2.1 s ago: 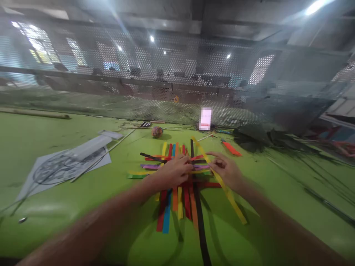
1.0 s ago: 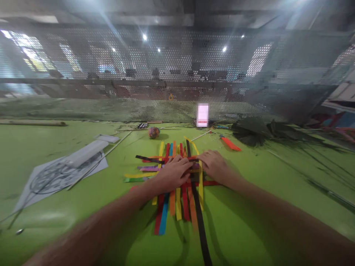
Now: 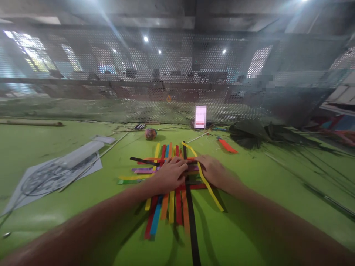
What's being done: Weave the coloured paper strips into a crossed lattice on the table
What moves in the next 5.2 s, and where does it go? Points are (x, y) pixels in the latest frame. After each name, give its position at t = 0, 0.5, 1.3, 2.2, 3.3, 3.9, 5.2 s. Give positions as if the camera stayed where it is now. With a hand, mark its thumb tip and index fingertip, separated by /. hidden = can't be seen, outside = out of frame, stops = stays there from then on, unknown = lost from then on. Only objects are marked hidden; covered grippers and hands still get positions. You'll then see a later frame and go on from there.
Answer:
long yellow paper strip: (201, 173) (201, 174) (226, 187) (257, 215) (237, 229) (235, 236) (220, 204)
left hand: (184, 174)/(188, 172) (184, 175)/(186, 174) (187, 172)/(189, 170) (184, 182)/(187, 184) (185, 189)/(189, 186) (185, 190)/(189, 188) (183, 190)/(184, 191)
right hand: (201, 163)/(192, 161) (201, 164)/(192, 162) (210, 182)/(205, 183) (230, 214)/(232, 215) (227, 209)/(223, 218) (222, 216)/(217, 219) (203, 184)/(196, 183)

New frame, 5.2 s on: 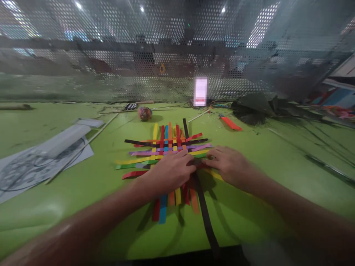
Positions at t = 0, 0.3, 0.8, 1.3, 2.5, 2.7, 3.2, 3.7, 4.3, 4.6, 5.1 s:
long yellow paper strip: (227, 181) (228, 184) (230, 183) (233, 183) (242, 181) (238, 173) (241, 172) (236, 187) (224, 205) (216, 198) (218, 199)
left hand: (189, 171)/(190, 171) (190, 172)/(194, 169) stops
right hand: (209, 163)/(202, 162) (215, 161)/(205, 161) (216, 161)/(208, 161) (219, 159)/(207, 159) (243, 185)/(225, 175) (244, 177)/(227, 168) (249, 177)/(235, 170) (231, 182)/(225, 181) (221, 196)/(209, 185) (216, 188)/(205, 181) (213, 188)/(205, 180)

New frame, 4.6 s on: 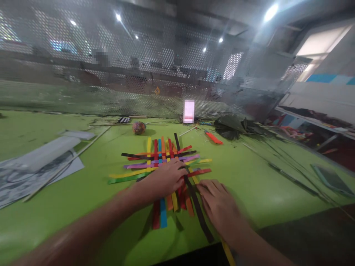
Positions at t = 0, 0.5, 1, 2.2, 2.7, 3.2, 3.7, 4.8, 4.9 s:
long yellow paper strip: (204, 201) (206, 202) (204, 199) (201, 196) (203, 195) (200, 190) (199, 188) (202, 186) (202, 186)
left hand: (183, 177)/(186, 176) (183, 176)/(185, 176) (182, 176)/(186, 175) (182, 174)/(187, 171) (180, 163)/(186, 160) (182, 164)/(187, 159) (185, 167)/(187, 159) stops
right hand: (204, 193)/(195, 187) (202, 193)/(195, 186) (200, 190)/(192, 184) (197, 182)/(190, 177) (200, 194)/(195, 184) (200, 190)/(194, 187) (203, 193)/(194, 187) (201, 184)/(192, 178) (200, 184)/(192, 178)

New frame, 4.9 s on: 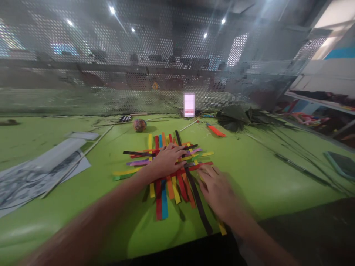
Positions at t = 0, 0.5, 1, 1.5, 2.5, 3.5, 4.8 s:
long yellow paper strip: (204, 180) (202, 180) (202, 178) (202, 179) (197, 173) (203, 172) (200, 173)
right hand: (202, 179)/(194, 173) (202, 178)/(189, 172) (204, 178)/(192, 173) (205, 193)/(198, 179) (197, 138)/(195, 139) (192, 140)/(192, 142) (191, 143)/(190, 143)

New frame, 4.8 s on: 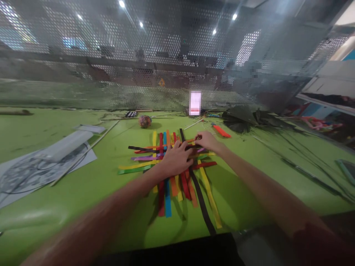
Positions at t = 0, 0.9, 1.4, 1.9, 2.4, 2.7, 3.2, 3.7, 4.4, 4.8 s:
long yellow paper strip: (203, 173) (203, 172) (200, 171) (199, 174) (197, 172) (197, 171) (197, 171) stops
right hand: (195, 142)/(194, 142) (207, 186)/(197, 179) (203, 181)/(194, 175) (204, 190)/(196, 181) (206, 192)/(194, 181) (206, 190)/(194, 178) (205, 194)/(193, 183) (205, 190)/(196, 179) (204, 192)/(192, 181) (204, 192)/(192, 182)

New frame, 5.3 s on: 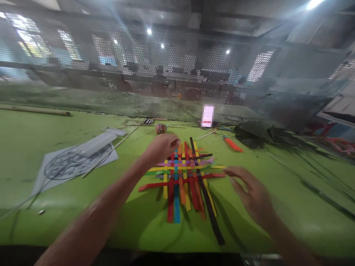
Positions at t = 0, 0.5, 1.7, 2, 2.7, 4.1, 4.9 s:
left hand: (179, 141)/(175, 148) (180, 158)/(181, 155) (176, 161)/(182, 155) (175, 160)/(182, 155) (173, 178)/(182, 176) (158, 177)/(159, 172) (167, 177)/(172, 164)
right hand: (231, 177)/(223, 170) (196, 158)/(192, 156) (190, 155)/(187, 154) (191, 154)/(187, 153) (192, 178)/(187, 177) (203, 178)/(199, 178) (202, 174)/(197, 166)

